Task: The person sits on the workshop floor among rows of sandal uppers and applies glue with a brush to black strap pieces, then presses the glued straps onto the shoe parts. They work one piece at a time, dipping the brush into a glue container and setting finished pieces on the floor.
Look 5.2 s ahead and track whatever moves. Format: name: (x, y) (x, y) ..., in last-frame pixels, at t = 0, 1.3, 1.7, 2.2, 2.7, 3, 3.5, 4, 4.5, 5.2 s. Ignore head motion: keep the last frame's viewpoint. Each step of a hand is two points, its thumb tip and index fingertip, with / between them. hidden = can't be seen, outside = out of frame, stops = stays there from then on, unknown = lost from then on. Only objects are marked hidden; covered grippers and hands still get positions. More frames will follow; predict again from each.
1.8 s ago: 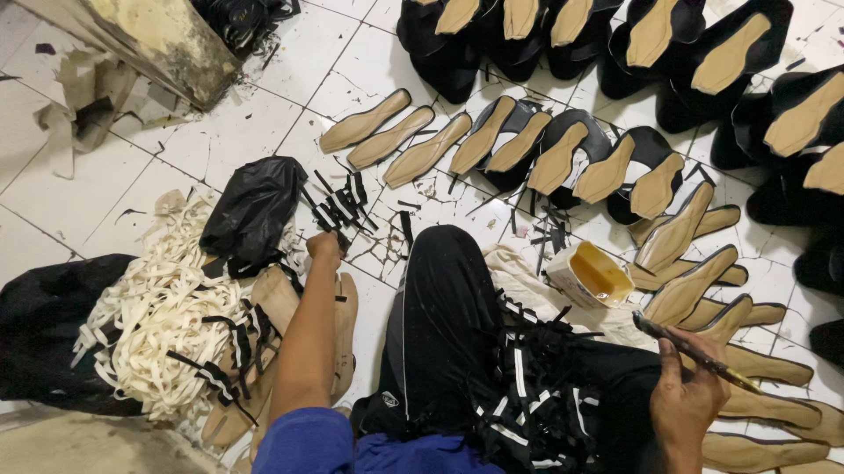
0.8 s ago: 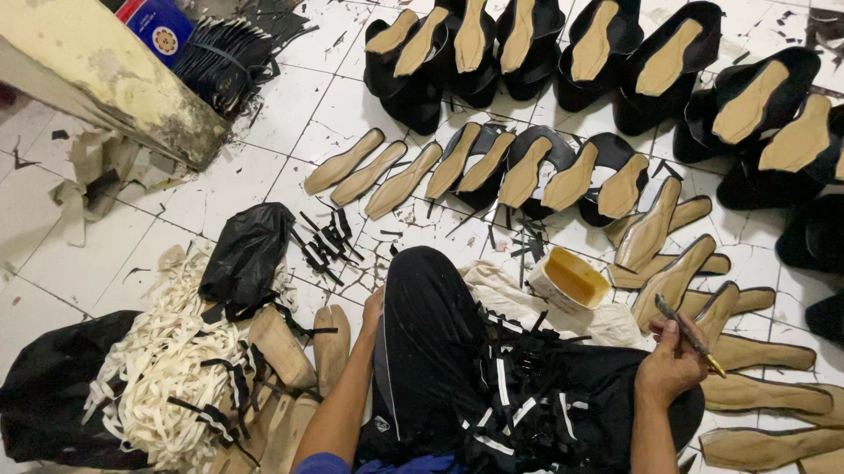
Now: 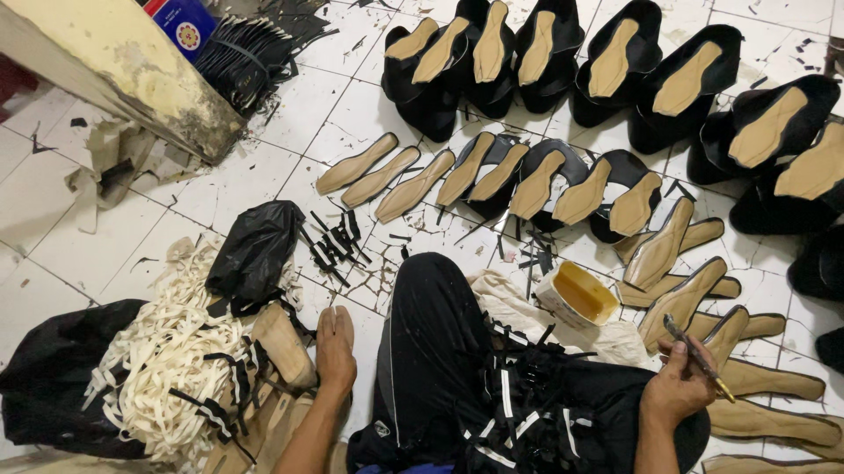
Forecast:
glue brush with yellow-tipped handle: (696, 357) (696, 357) (694, 357) (697, 356) (619, 349) (629, 368) (698, 389) (657, 383) (688, 372) (696, 366)
black ruffled strap with white stripe: hidden hidden (537, 361) (544, 363) (570, 377) (569, 367) (588, 395) (584, 393) (584, 373) (587, 355)
left hand: (337, 348)/(338, 313) (544, 424)/(547, 394) (524, 398)/(536, 377) (537, 385)/(538, 377) (559, 370)/(574, 365) (555, 365)/(557, 317) (550, 421)/(552, 400) (582, 427)/(582, 397) (577, 408)/(563, 386) (577, 390)/(568, 350)
right hand: (680, 346)/(686, 342) (678, 346)/(688, 339) (678, 345)/(687, 339) (681, 345)/(687, 342) (581, 380)/(615, 319) (569, 382)/(632, 333) (623, 379)/(708, 355) (613, 393)/(675, 354) (603, 375)/(701, 339) (599, 363)/(723, 340)

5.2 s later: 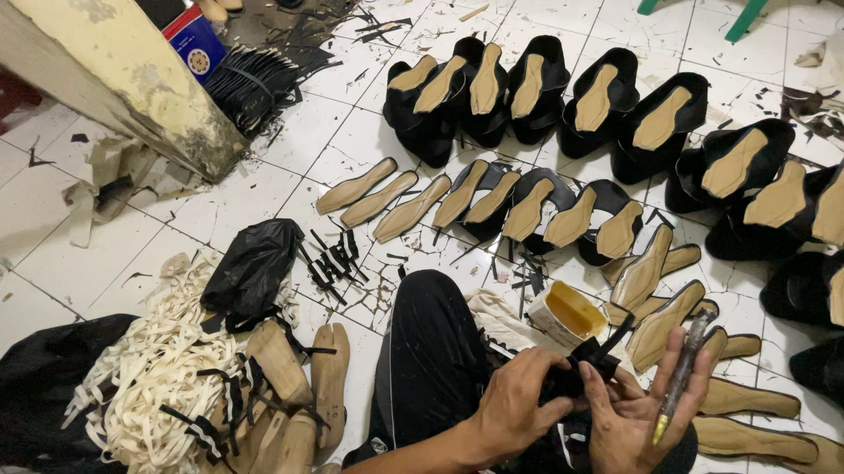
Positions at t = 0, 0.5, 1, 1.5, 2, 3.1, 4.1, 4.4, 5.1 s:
glue brush with yellow-tipped handle: (682, 375) (671, 356) (666, 325) (578, 313) (587, 313) (600, 339) (592, 335) (568, 334) (568, 367)
black ruffled strap with white stripe: (580, 366) (569, 364) (519, 296) (477, 295) (469, 284) (478, 264) (488, 273) (491, 275) (472, 267)
left hand: (571, 401)/(563, 362) (559, 390)/(562, 380) (510, 318)/(514, 313) (474, 319)/(475, 317) (468, 310)/(469, 301) (486, 301)/(467, 279) (507, 297)/(512, 300) (511, 301)/(516, 301) (490, 290)/(494, 296)
right hand: (591, 375)/(705, 350) (587, 367)/(685, 324) (643, 316)/(637, 307) (568, 320)/(573, 309) (574, 326)/(580, 315) (586, 346)/(595, 348) (566, 335)/(564, 322) (554, 342)/(551, 327) (561, 371)/(557, 353)

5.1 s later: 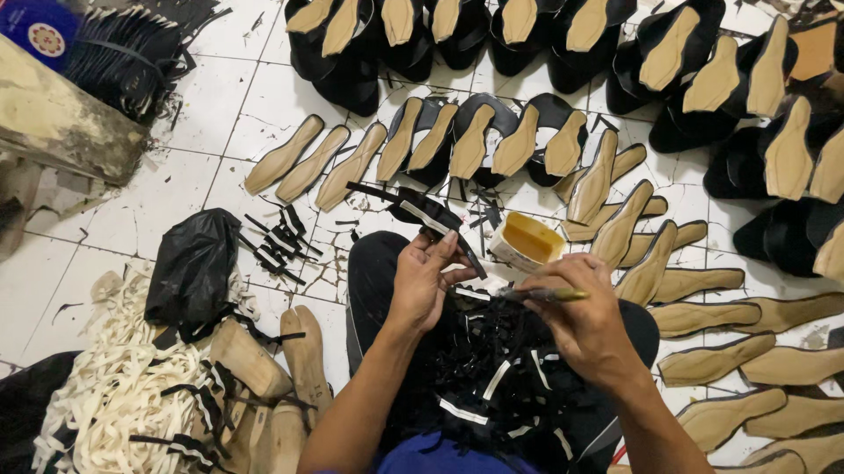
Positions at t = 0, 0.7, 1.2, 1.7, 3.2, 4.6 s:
glue brush with yellow-tipped handle: (541, 294) (533, 267) (494, 276) (602, 300) (545, 306) (640, 321)
black ruffled strap with white stripe: (427, 216) (510, 312) (494, 314) (470, 205) (416, 177) (259, 279)
left hand: (451, 235)/(456, 240) (500, 316)/(494, 313) (505, 321)/(498, 315) (465, 234)/(476, 236) (427, 208)/(436, 213) (480, 315)/(484, 296)
right hand: (534, 299)/(527, 282) (544, 304)/(518, 233) (522, 295)/(482, 243) (558, 278)/(565, 264) (530, 304)/(523, 279) (607, 307)/(619, 292)

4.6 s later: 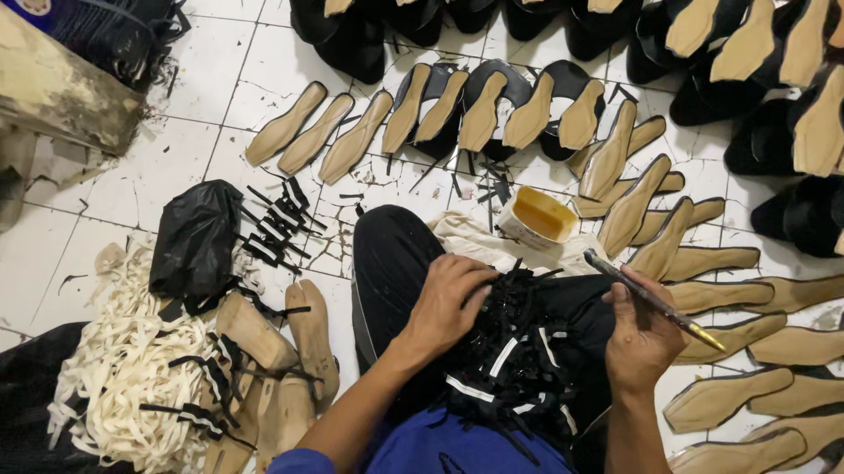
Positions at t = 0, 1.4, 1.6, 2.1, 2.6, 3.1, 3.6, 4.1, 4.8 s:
glue brush with yellow-tipped handle: (651, 300) (641, 245) (634, 230) (649, 233) (641, 240) (641, 235) (643, 229) (607, 256) (590, 304)
black ruffled strap with white stripe: hidden (548, 268) (543, 253) (543, 230) (532, 228) (537, 225) (541, 222) (492, 219) (479, 221)
left hand: (487, 292)/(493, 273) (526, 299)/(529, 276) (518, 287)/(519, 276) (508, 271)/(498, 251) (520, 262)/(509, 250) (515, 267)/(510, 252) (514, 264)/(512, 249) (508, 251)/(512, 245) (492, 231)/(500, 233)
right hand: (618, 286)/(631, 271) (569, 273)/(637, 211) (579, 247)/(631, 193) (566, 248)/(659, 201) (553, 248)/(656, 209) (558, 240)/(657, 204) (560, 233)/(661, 197) (552, 263)/(624, 215) (552, 287)/(558, 270)

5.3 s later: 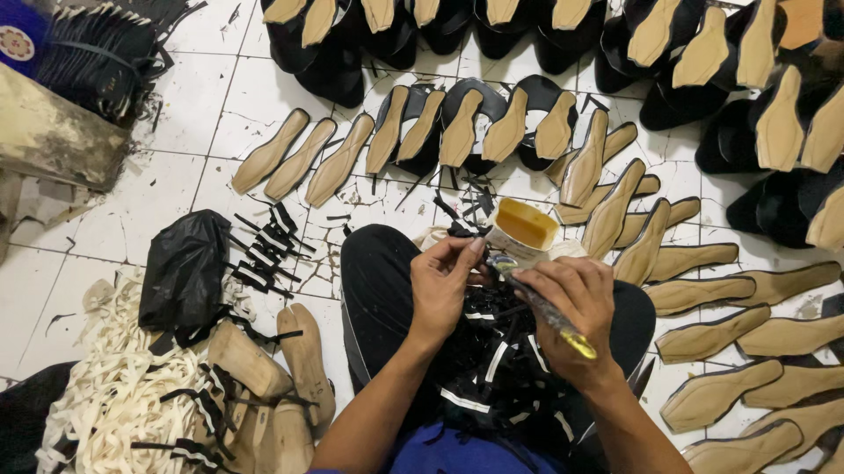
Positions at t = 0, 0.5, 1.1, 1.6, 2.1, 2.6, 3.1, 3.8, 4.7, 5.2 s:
glue brush with yellow-tipped handle: (543, 308) (534, 301) (571, 234) (521, 272) (514, 277) (559, 256) (578, 272) (536, 309) (530, 319) (606, 280)
black ruffled strap with white stripe: (464, 236) (453, 228) (491, 301) (483, 305) (495, 296) (497, 258) (484, 247) (437, 225) (412, 219) (243, 268)
left hand: (474, 242)/(482, 244) (457, 236)/(465, 235) (494, 312)/(499, 293) (487, 318)/(494, 289) (485, 297)/(494, 299) (489, 279)/(497, 276) (484, 270)/(488, 269) (452, 241)/(452, 242) (429, 232)/(430, 234) (262, 276)/(258, 276)
right hand: (519, 290)/(521, 272) (514, 306)/(514, 289) (524, 276)/(554, 202) (493, 313)/(516, 236) (510, 296)/(510, 247) (514, 285)/(560, 224) (542, 269)/(562, 234) (512, 307)/(513, 290) (523, 310)/(506, 291) (572, 273)/(575, 258)

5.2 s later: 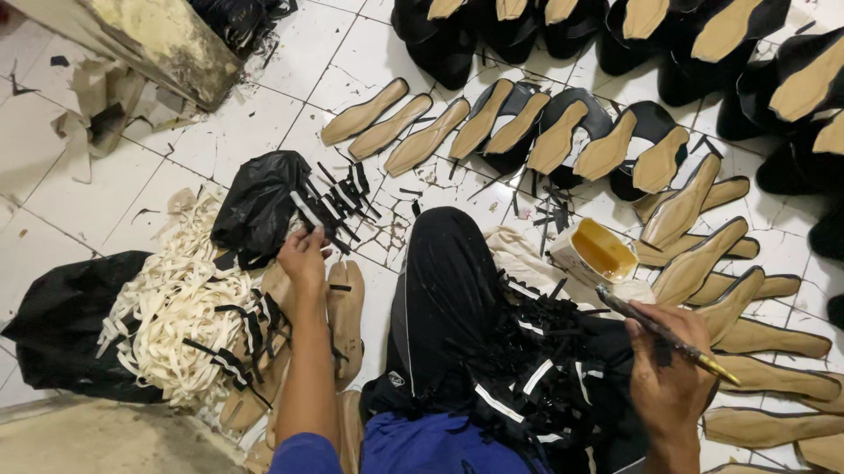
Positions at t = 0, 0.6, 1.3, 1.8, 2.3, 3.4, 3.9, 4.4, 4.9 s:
glue brush with yellow-tipped handle: (666, 336) (673, 343) (662, 355) (652, 325) (655, 298) (606, 251) (603, 295) (559, 313) (543, 319)
black ruffled strap with white stripe: (307, 215) (307, 241) stops
black ruffled strap with white stripe: hidden hidden (523, 315) (544, 313) (565, 321) (494, 249) (529, 245) (528, 240) (522, 233)
left hand: (320, 227)/(317, 225) (372, 234)/(368, 214) (506, 336)/(512, 328) (553, 330)/(545, 294) (544, 340)/(545, 338) (495, 273)/(493, 280) (526, 264)/(531, 263) (523, 261)/(526, 260) (517, 256)/(521, 252)
right hand: (630, 317)/(639, 303) (639, 323)/(652, 308) (631, 339)/(643, 323) (586, 334)/(655, 293) (585, 313)/(659, 267) (598, 265)/(607, 260) (582, 307)/(580, 291) (556, 325)/(554, 309) (558, 338)/(544, 311)

